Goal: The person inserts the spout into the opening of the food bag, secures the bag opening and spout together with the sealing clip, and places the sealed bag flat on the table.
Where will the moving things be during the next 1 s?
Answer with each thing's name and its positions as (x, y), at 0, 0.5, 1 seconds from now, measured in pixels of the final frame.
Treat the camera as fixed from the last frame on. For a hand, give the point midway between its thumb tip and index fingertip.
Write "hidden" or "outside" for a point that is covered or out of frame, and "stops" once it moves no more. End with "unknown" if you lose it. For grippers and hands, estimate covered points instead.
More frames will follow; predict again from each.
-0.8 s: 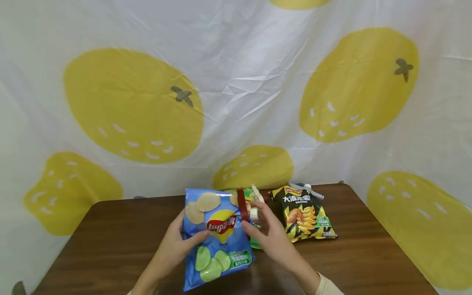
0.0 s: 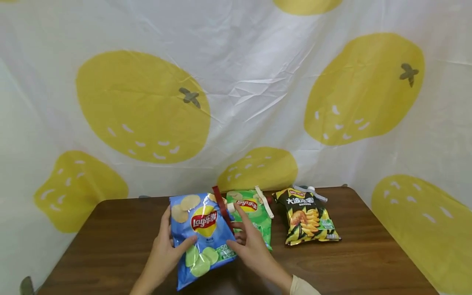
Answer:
blue Lay's chip bag with red spout clip: (202, 235) (189, 216) (190, 217)
left hand: (191, 214) (183, 198) (189, 202)
right hand: (234, 217) (219, 205) (221, 205)

